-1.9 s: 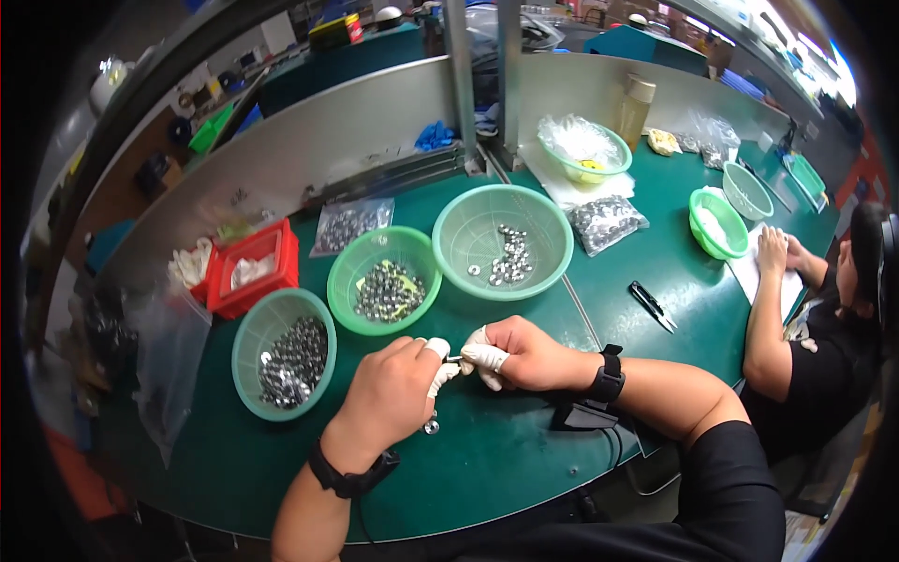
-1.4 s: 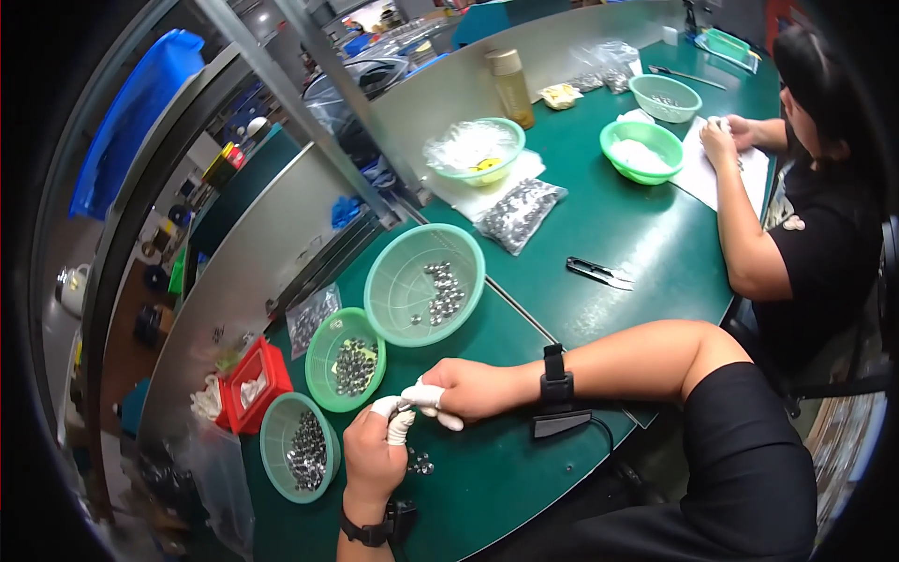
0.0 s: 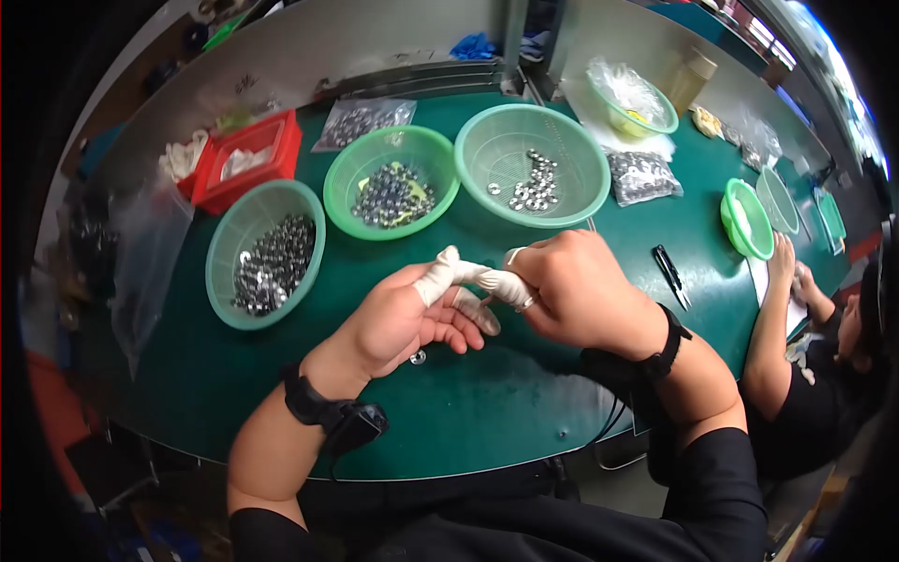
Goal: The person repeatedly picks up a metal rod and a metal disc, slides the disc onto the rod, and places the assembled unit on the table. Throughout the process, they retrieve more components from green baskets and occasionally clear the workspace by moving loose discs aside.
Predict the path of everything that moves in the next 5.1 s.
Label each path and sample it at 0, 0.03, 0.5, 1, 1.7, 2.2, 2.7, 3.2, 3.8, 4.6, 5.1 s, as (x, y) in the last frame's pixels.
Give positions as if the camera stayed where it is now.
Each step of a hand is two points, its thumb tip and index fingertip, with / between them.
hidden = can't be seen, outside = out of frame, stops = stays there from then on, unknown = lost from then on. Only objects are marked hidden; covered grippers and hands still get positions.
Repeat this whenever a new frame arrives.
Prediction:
thin metal rod: hidden hidden (498, 281) hidden hidden hidden hidden (487, 258) (483, 264) (470, 293) (480, 270)
small metal disc: hidden hidden hidden hidden hidden (416, 324) (435, 294) (455, 264) (475, 265) (465, 274) (458, 279)
left hand: (447, 246)/(497, 290) (449, 249)/(498, 289) (445, 252)/(473, 260) (477, 180)/(498, 179) (498, 175)/(522, 149) (433, 282)/(441, 258) (393, 335)/(399, 325) (436, 269)/(445, 245) (464, 266)/(472, 250) (398, 327)/(405, 319) (438, 289)/(451, 273)
right hand: (507, 288)/(533, 292) (506, 288)/(535, 291) (504, 266)/(539, 281) (486, 324)/(531, 317) (490, 324)/(524, 317) (493, 319)/(521, 309) (491, 321)/(519, 313) (492, 234)/(502, 276) (495, 231)/(481, 283) (474, 260)/(488, 301) (488, 238)/(494, 286)

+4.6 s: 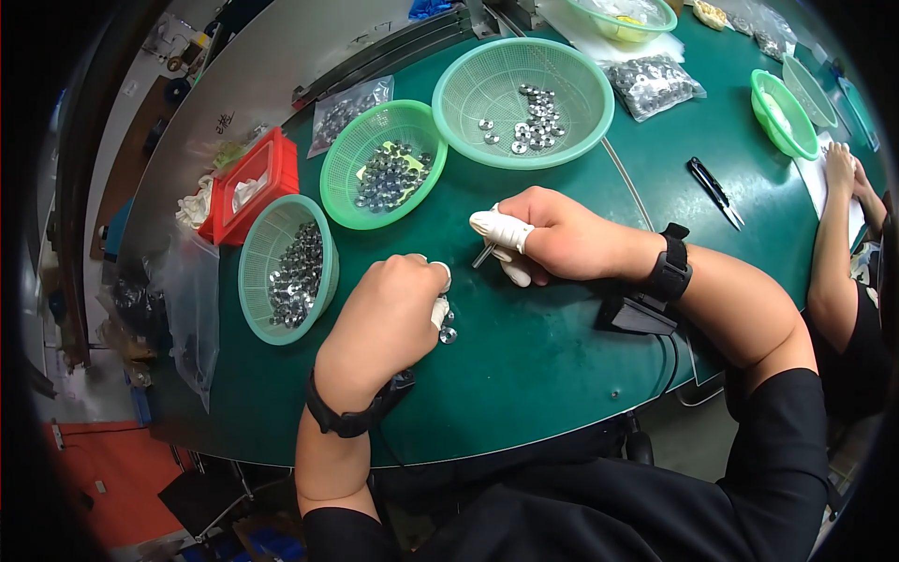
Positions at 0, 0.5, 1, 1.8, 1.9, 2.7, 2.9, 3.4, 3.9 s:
thin metal rod: (482, 257) (485, 231) (489, 233) (494, 222) (492, 218) (493, 238) (495, 233) (501, 221) (508, 208)
small metal disc: (464, 240) (458, 249) (478, 243) (474, 233) (469, 231) (475, 242) (479, 243) (488, 245) hidden
left hand: (424, 307)/(428, 298) (447, 261)/(456, 241) (465, 246)/(474, 224) (469, 242)/(480, 211) (475, 243)/(479, 207) (495, 256)/(486, 250) (493, 238)/(496, 231) (478, 225)/(523, 247) (438, 210)/(447, 194)
right hand: (476, 222)/(505, 261) (484, 194)/(507, 244) (484, 192)/(505, 246) (491, 185)/(498, 246) (493, 179)/(504, 239) (491, 214)/(508, 254) (494, 216)/(534, 243) (522, 251)/(540, 238) (505, 206)/(549, 222)

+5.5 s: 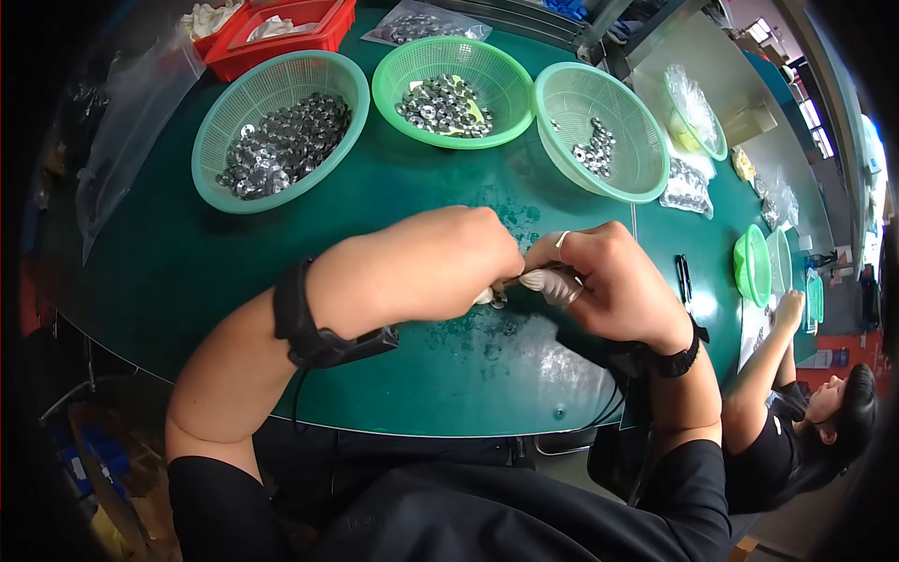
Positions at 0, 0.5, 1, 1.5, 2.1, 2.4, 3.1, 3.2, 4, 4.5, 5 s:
thin metal rod: (511, 282) (512, 298) (510, 292) (509, 286) (522, 228) (528, 229) (553, 225) (567, 226) (576, 220) (582, 217) (490, 290)
small metal disc: (497, 296) (498, 295) (498, 293) (499, 291) (523, 224) (522, 229) (538, 224) (537, 224) (532, 226) (529, 227) hidden
small metal disc: hidden (504, 298) (477, 294) stops
left hand: (466, 284)/(480, 277) (484, 271)/(496, 263) (495, 229)/(501, 223) (481, 293)/(478, 273) (524, 241)/(536, 218) (532, 249)/(550, 223) (553, 261)/(560, 204) (557, 263)/(555, 204) (549, 276)/(553, 265) (529, 234)/(541, 223) (437, 123)/(461, 97)
right hand: (535, 284)/(536, 274) (539, 308)/(540, 300) (526, 310)/(528, 304) (531, 276)/(533, 283) (534, 220)/(534, 252) (547, 224)/(548, 255) (572, 215)/(582, 254) (581, 213)/(599, 251) (550, 257)/(572, 258) (603, 199)/(606, 239) (499, 283)/(536, 282)

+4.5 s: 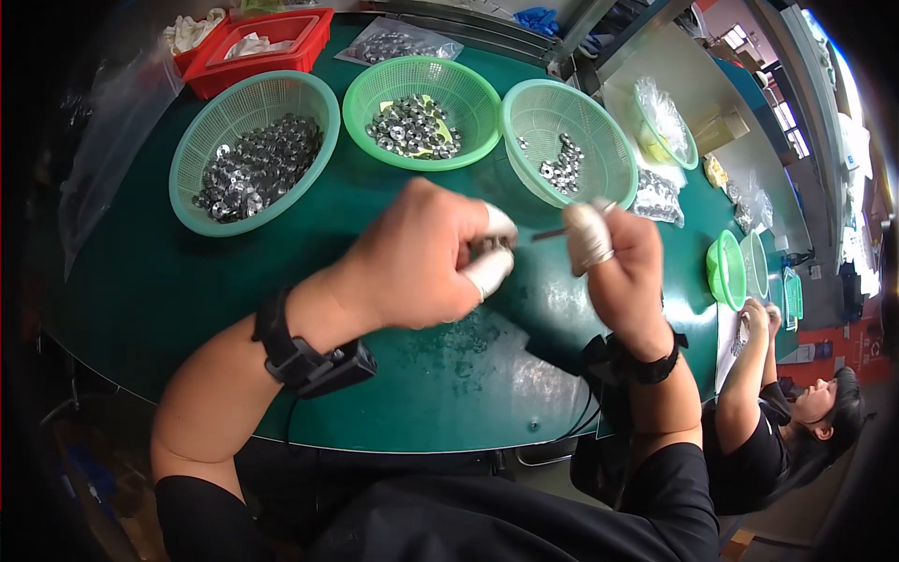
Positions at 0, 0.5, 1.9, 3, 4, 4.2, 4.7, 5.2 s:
thin metal rod: (548, 233) (460, 308) (498, 252) hidden (470, 287) (479, 281) (505, 263) (535, 242)
small metal disc: (448, 312) (448, 312) (448, 312) (448, 312) hidden hidden (520, 243) hidden
left hand: (495, 252)/(508, 241) (405, 144)/(429, 116) (481, 201)/(483, 191) (491, 215)/(493, 205) (415, 299)/(411, 278) (433, 309)/(427, 292) (496, 258)/(499, 231) (517, 237)/(513, 234)
right hand: (569, 215)/(573, 254) (468, 301)/(504, 298) (500, 229)/(526, 282) (463, 320)/(481, 319) (486, 279)/(492, 282) (489, 278)/(496, 287) (538, 211)/(516, 258) (542, 226)/(560, 263)

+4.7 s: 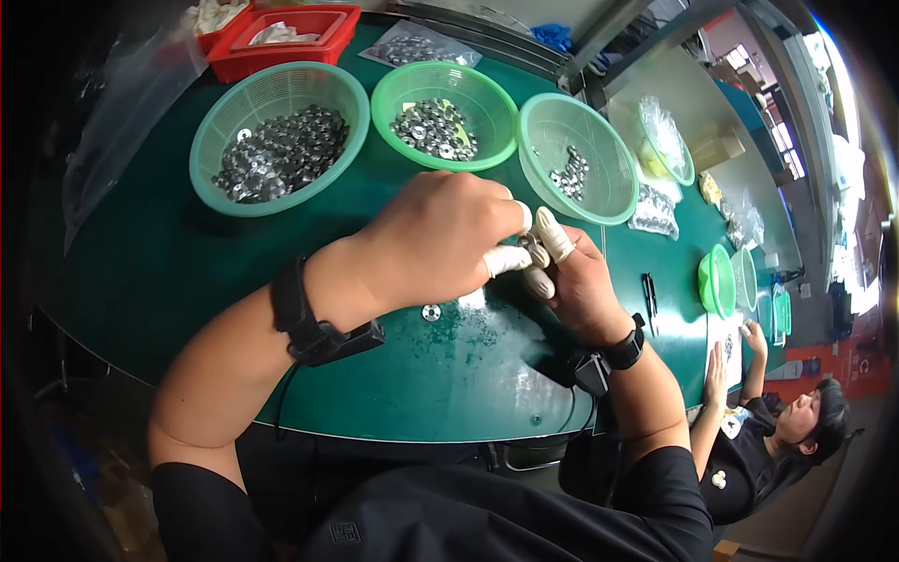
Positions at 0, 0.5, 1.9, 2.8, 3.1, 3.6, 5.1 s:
thin metal rod: (512, 262) (543, 243) hidden hidden hidden hidden (477, 258)
small metal disc: (431, 312) (431, 312) (431, 312) (431, 312) hidden hidden (475, 257)
left hand: (507, 256)/(511, 231) (528, 237)/(522, 235) (579, 125)/(585, 129) (445, 184)/(465, 189) (446, 182)/(462, 190) (446, 186)/(461, 195) (472, 275)/(481, 241)
right hand: (546, 215)/(524, 258) (551, 228)/(565, 263) (526, 289)/(559, 293) (448, 300)/(476, 303) (443, 305)/(475, 309) (437, 303)/(469, 307) (502, 226)/(462, 273)

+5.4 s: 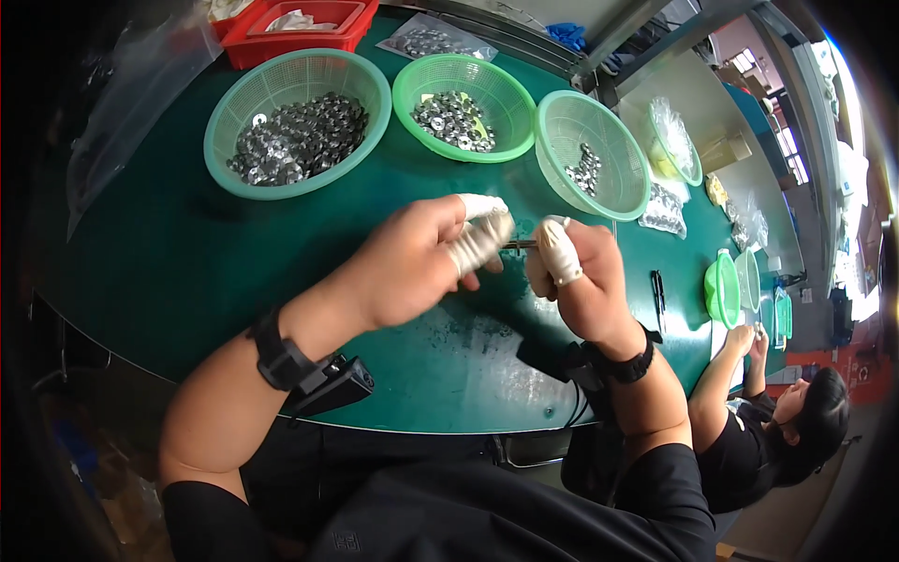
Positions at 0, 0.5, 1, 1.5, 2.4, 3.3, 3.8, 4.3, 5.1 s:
thin metal rod: (523, 244) (542, 237) (561, 229) hidden hidden hidden (500, 249) (498, 249) (514, 255)
small metal disc: (429, 284) (429, 284) (429, 284) (429, 284) (429, 284) (429, 284) (482, 251) (485, 247) (500, 256)
left hand: (505, 237)/(507, 213) (501, 250)/(506, 270) (487, 177)/(487, 174) (436, 150)/(439, 115) (452, 180)/(460, 160) (395, 244)/(400, 242) (478, 274)/(477, 254) (463, 263)/(469, 263) (495, 273)/(488, 260)
right hand: (541, 230)/(539, 275) (503, 282)/(519, 276) (585, 222)/(593, 265) (502, 282)/(536, 296) (432, 272)/(471, 283) (436, 252)/(472, 285) (522, 218)/(519, 281) (517, 233)/(515, 279) (530, 219)/(527, 282)

